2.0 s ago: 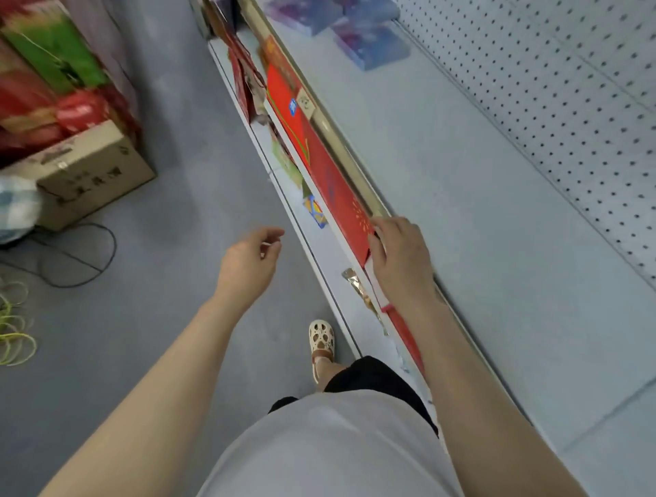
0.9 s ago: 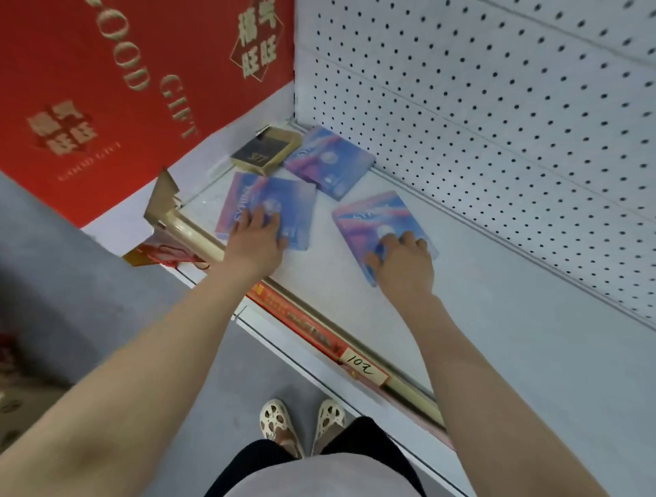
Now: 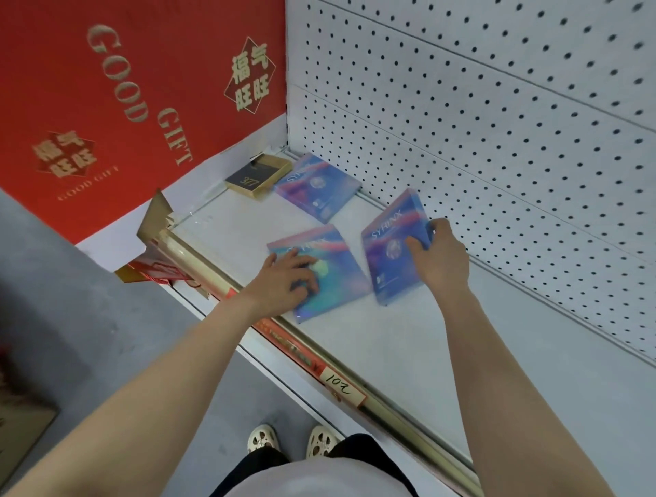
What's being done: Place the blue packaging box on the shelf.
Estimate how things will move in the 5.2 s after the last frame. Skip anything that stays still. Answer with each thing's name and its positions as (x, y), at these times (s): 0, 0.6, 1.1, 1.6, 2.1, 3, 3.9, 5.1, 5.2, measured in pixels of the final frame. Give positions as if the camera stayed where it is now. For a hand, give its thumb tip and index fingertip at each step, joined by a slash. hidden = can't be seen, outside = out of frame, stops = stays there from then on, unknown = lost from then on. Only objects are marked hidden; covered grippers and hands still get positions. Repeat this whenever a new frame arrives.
blue holographic SYRINX box: (397, 247) (402, 269) (472, 337) outside outside hidden outside outside outside
blue holographic SYRINX box: (320, 271) (331, 268) (359, 307) outside outside hidden hidden hidden hidden
left hand: (306, 291)/(316, 286) (316, 255)/(303, 253) (332, 265)/(333, 281) (498, 438)/(491, 466) outside outside outside unknown
right hand: (414, 239)/(428, 232) (427, 259)/(435, 261) (505, 362)/(509, 363) outside unknown

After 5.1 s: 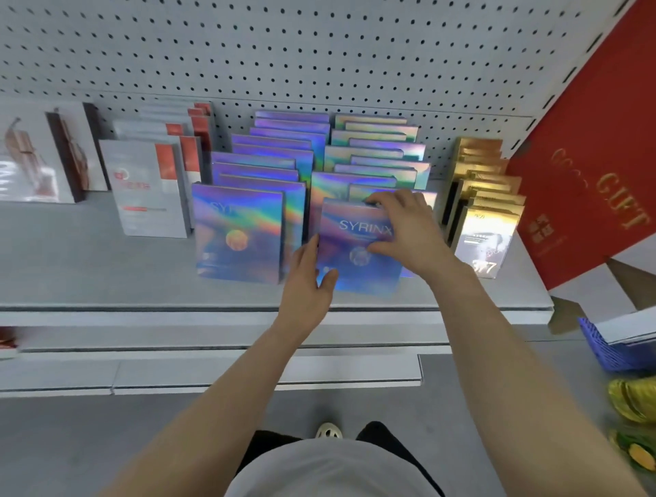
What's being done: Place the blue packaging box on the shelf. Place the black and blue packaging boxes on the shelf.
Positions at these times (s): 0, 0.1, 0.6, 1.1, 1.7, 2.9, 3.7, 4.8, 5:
blue holographic SYRINX box: (359, 248) (359, 244) (360, 241) (370, 240) stops
left hand: (337, 271)/(320, 237) (338, 267)/(322, 231) (333, 263)/(318, 234) (181, 303)/(188, 286) outside outside outside outside outside
right hand: (369, 251)/(371, 208) (371, 249)/(371, 202) (375, 241)/(371, 196) (268, 268)/(268, 252) outside outside outside outside outside

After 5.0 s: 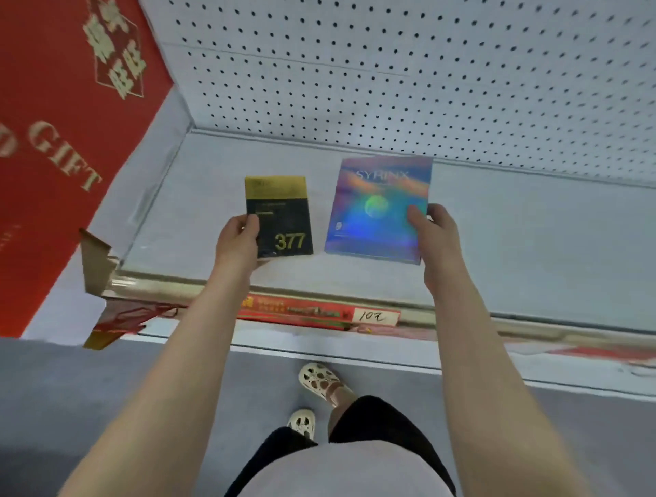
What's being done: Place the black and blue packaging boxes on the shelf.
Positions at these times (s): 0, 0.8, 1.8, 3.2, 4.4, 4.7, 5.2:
blue holographic SYRINX box: (378, 209) outside outside outside outside stops
black and gold 377 box: (279, 216) (651, 357) outside outside outside outside outside
left hand: (252, 215)/(258, 218) (601, 326)/(594, 320) outside outside outside outside outside
right hand: (408, 210)/(407, 215) outside outside outside outside outside outside

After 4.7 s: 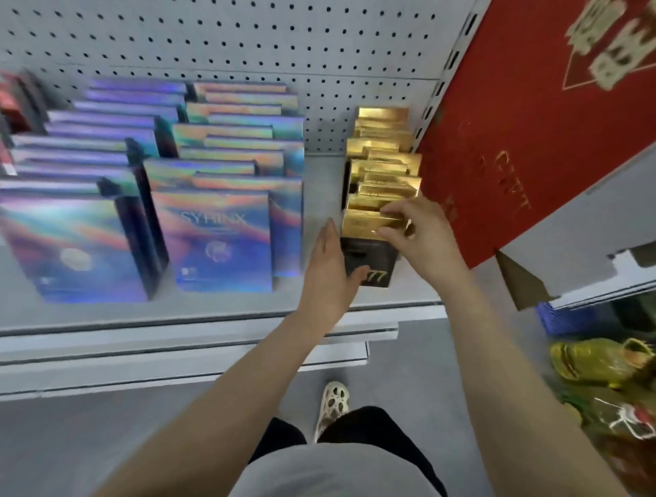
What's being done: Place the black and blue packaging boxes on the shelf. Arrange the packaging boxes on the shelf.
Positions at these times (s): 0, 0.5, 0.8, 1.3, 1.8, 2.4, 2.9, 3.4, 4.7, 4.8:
black and gold 377 box: (371, 249) (377, 228) (379, 216) (393, 214) (389, 213) (388, 214) (390, 213) (390, 214) (382, 205) (383, 205)
row of black and gold boxes: (381, 166) (381, 159) (383, 150) (384, 149) (386, 148) (380, 146) (380, 146) (383, 157) (375, 145) (376, 146)
left hand: (366, 268)/(333, 220) (375, 237)/(353, 192) (387, 222)/(345, 175) (394, 218)/(352, 157) (406, 194)/(347, 124) (408, 192)/(361, 128) (398, 197)/(372, 137) (363, 122)/(357, 113) (372, 214)/(351, 155) (373, 214)/(351, 154)
right hand: (380, 234)/(383, 212) (379, 227)/(403, 168) (385, 170)/(413, 147) (401, 139)/(404, 126) (396, 104)/(407, 102) (391, 121)/(399, 103) (399, 129)/(390, 123) (393, 108)/(393, 105) (389, 144)/(393, 125) (382, 144)/(390, 125)

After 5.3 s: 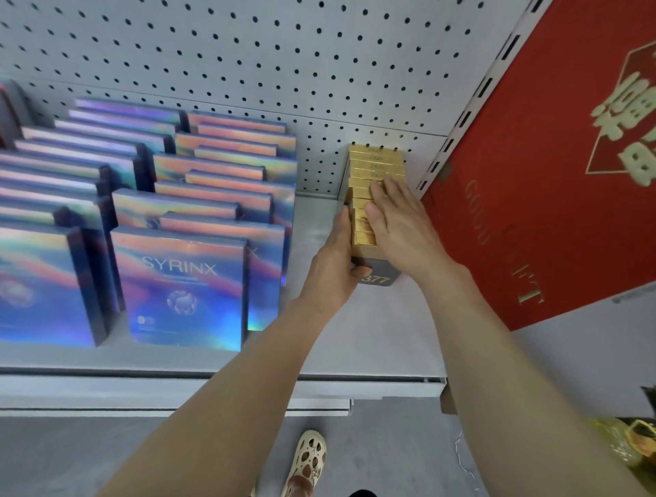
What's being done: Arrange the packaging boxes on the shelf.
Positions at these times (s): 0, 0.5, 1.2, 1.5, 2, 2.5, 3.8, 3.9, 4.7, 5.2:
blue holographic SYRINX box: (181, 291) (181, 291) (181, 291) (186, 292) (193, 255) (214, 256) (212, 255) (213, 253) (196, 256) (196, 256)
blue holographic SYRINX box: (41, 286) (41, 286) (41, 286) (41, 286) (41, 286) (41, 286) (41, 286) (41, 286) (66, 285) (109, 235)
black and gold 377 box: (376, 261) (373, 260) (392, 260) stops
row of blue holographic boxes: (220, 182) (220, 182) (220, 182) (222, 184) (223, 173) (236, 173) (223, 167) (220, 165) (174, 163) (174, 163)
row of blue holographic boxes: (84, 169) (84, 169) (84, 169) (84, 169) (84, 169) (84, 169) (84, 169) (84, 169) (104, 161) (127, 148)
left hand: (369, 269)/(346, 206) (376, 267)/(349, 198) (242, 285)/(206, 188) (168, 303)/(182, 213) (201, 241)/(181, 142) (222, 242)/(187, 137) (220, 235)/(187, 140) (218, 236)/(191, 145) outside/(7, 197) (70, 240)/(47, 165)
right hand: (370, 203)/(375, 179) (378, 202)/(388, 181) (283, 220)/(301, 188) (229, 294)/(254, 211) (190, 226)/(276, 148) (260, 129)/(294, 120) (240, 145)/(257, 120) (238, 150)/(258, 124) (40, 310)/(66, 203) (79, 246)/(118, 184)

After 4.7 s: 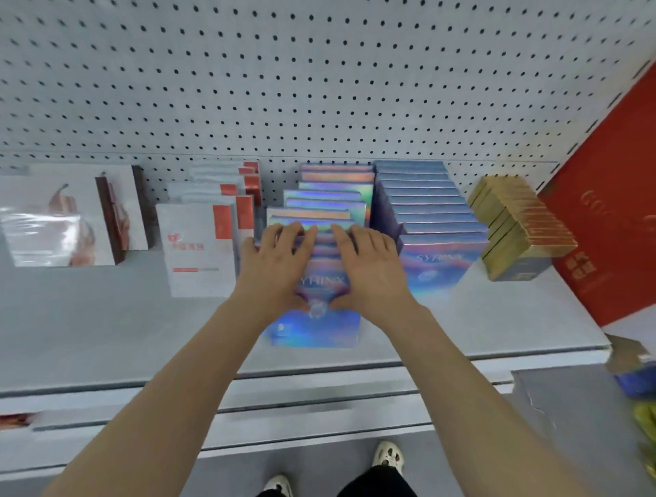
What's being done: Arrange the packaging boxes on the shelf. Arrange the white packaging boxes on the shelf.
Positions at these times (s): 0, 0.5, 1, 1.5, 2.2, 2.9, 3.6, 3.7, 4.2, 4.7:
blue holographic SYRINX box: (435, 266) (435, 266) (427, 262) (430, 263) (432, 263) (423, 268) (419, 263) (419, 259) stops
blue holographic SYRINX box: (316, 303) (337, 261) (347, 261) (345, 266) (345, 266) (349, 267) (342, 264) (343, 261) stops
row of blue holographic boxes: (326, 208) (333, 197) (337, 203) (333, 207) (332, 207) (336, 200) (335, 197) stops
left hand: (298, 319)/(303, 238) (333, 266)/(329, 212) (352, 241)/(300, 175) (324, 185)/(292, 175) (321, 172)/(308, 159) (334, 215)/(306, 199) (341, 264)/(344, 208) (341, 261)/(346, 207) (336, 259)/(357, 214) (347, 270)/(360, 214)
right hand: (335, 317)/(342, 238) (341, 269)/(369, 221) (418, 187)/(441, 178) (417, 173)/(443, 168) (417, 172)/(437, 165) (452, 211)/(466, 213) (418, 258)/(447, 199) (419, 254)/(446, 199) (413, 266)/(421, 214) (408, 264)/(422, 211)

